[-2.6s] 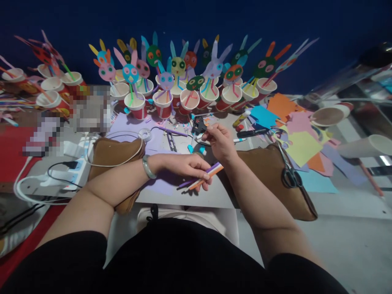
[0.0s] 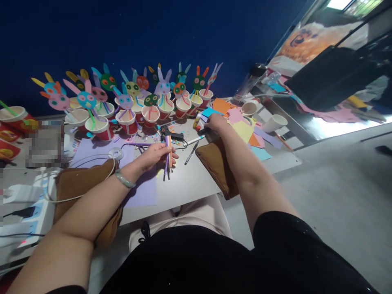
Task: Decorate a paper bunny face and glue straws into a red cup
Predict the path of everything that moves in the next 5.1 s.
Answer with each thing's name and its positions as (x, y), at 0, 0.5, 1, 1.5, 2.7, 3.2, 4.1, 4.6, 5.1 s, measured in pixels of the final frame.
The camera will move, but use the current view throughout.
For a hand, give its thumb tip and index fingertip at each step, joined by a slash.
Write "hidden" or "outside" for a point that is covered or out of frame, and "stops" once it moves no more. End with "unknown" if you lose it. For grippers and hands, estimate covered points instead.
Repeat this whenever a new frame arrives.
bundle of purple and orange straws: (168, 155) (168, 154) (168, 154) (168, 153) (167, 151) (166, 152) (164, 146) stops
short yellow straw: hidden hidden hidden (211, 103) (221, 96) (223, 91) (227, 77) (170, 137) (172, 141)
left hand: (174, 147)/(173, 151) (175, 147)/(173, 151) (174, 146)/(173, 150) (172, 146)/(173, 150) (172, 144)/(171, 148) (172, 144)/(172, 148) (170, 140)/(169, 144) stops
right hand: (206, 126)/(207, 124) (205, 115)/(205, 114) unknown

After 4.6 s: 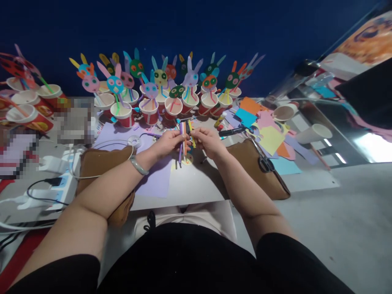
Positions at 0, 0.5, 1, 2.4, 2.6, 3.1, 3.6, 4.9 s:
bundle of purple and orange straws: (183, 140) (184, 142) (187, 144) (189, 154) (185, 143) (182, 137) (181, 138) (184, 153)
short yellow straw: (192, 133) (193, 138) (201, 127) (195, 121) stops
left hand: (191, 135)/(190, 139) (189, 138)/(190, 141) (193, 140)/(193, 143) (199, 145)/(198, 151) (193, 133)/(192, 140) (185, 128)/(187, 133) (187, 128)/(188, 132) (193, 137)/(195, 143)
right hand: (189, 131)/(195, 137) (190, 135)/(195, 139) (195, 131)/(193, 132) (190, 139)/(186, 133) (199, 125)/(190, 134) (183, 144)/(186, 155) (182, 146)/(181, 154) (201, 131)/(185, 132)

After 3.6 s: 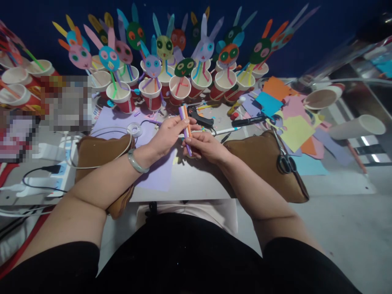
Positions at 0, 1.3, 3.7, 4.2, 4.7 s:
bundle of purple and orange straws: (186, 128) (188, 146) (155, 116) (183, 161) (173, 181)
left hand: (193, 116)/(194, 121) (199, 127)/(201, 134) (152, 86)/(160, 93) (202, 168)/(189, 172) (189, 198)/(180, 191)
right hand: (185, 139)/(184, 146) (209, 120)/(191, 121) (184, 176)/(183, 166) (183, 183)/(182, 184) (179, 164)/(178, 161)

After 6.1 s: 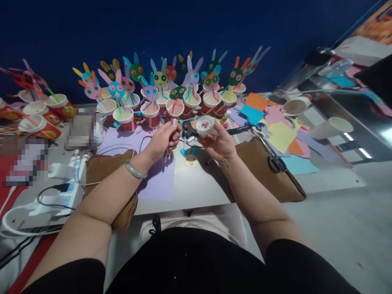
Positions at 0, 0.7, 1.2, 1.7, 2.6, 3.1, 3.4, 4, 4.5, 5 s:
bundle of purple and orange straws: (170, 140) (173, 143) (174, 139) (180, 149) (173, 140) (174, 143) (175, 144) (175, 146) (177, 146) (177, 143)
roll of clear tape: (205, 125) (211, 132) (212, 131) (201, 138) (193, 134) (194, 138) (192, 140) (195, 139) stops
left hand: (179, 124)/(179, 129) (183, 125)/(183, 129) (188, 130)/(190, 133) (192, 149)/(196, 143) (193, 135)/(188, 136) (192, 141)/(189, 140) (196, 145)/(190, 143) (195, 145)/(192, 144) (199, 146)/(190, 145) (190, 140)/(187, 138)
right hand: (213, 117)/(204, 123) (216, 115)/(203, 129) (219, 111)/(205, 130) (206, 119)/(197, 139) (194, 138)/(196, 130) (193, 142)/(197, 132) (193, 144)/(195, 141) (197, 141)/(195, 135) (198, 141)/(195, 135) (194, 139)/(198, 137)

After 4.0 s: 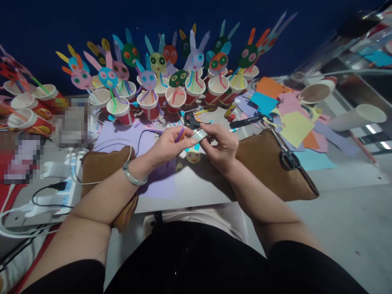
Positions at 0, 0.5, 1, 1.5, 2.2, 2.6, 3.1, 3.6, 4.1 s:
bundle of purple and orange straws: (175, 143) (178, 143) (177, 139) (179, 139) (177, 138) (175, 135) (175, 134) (172, 134) (179, 143)
roll of clear tape: (198, 136) (198, 135) (199, 134) (198, 134) (197, 134) (199, 132) (199, 132) (210, 130) (200, 135)
left hand: (197, 141)/(194, 140) (202, 143)/(192, 141) (193, 136)/(189, 133) (185, 136)/(185, 135) (183, 137)/(182, 137) (188, 133)/(187, 132) (183, 134)/(181, 138) (196, 130)/(188, 131) (207, 143)/(198, 141)
right hand: (200, 137)/(197, 129) (201, 136)/(198, 129) (196, 135)/(201, 131) (194, 135)/(200, 132) (195, 135)/(198, 132) (199, 131)/(201, 127) (197, 134)/(199, 128) (206, 126)/(205, 120) (196, 134)/(196, 127)

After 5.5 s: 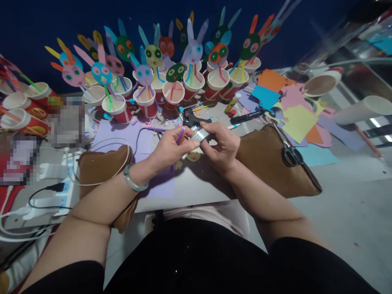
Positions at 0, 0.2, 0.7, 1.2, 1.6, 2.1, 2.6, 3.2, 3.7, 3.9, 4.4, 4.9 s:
left hand: (200, 142)/(194, 142) (199, 144)/(195, 143) (196, 145)/(194, 143) (198, 146)/(193, 143) (198, 146)/(194, 144) (197, 145)/(193, 144) (199, 146)/(194, 144) (192, 139)/(191, 139) (198, 140)/(189, 147) (199, 144)/(187, 149) (193, 143)/(187, 148) (207, 143)/(196, 138)
right hand: (198, 136)/(196, 128) (199, 138)/(196, 130) (198, 138)/(197, 129) (200, 138)/(197, 132) (199, 137)/(199, 130) (200, 138)/(199, 131) (199, 138)/(199, 130) (204, 135)/(205, 124) (203, 131)/(202, 126) (203, 131)/(202, 126) (201, 133)/(200, 129) (203, 132)/(204, 130)

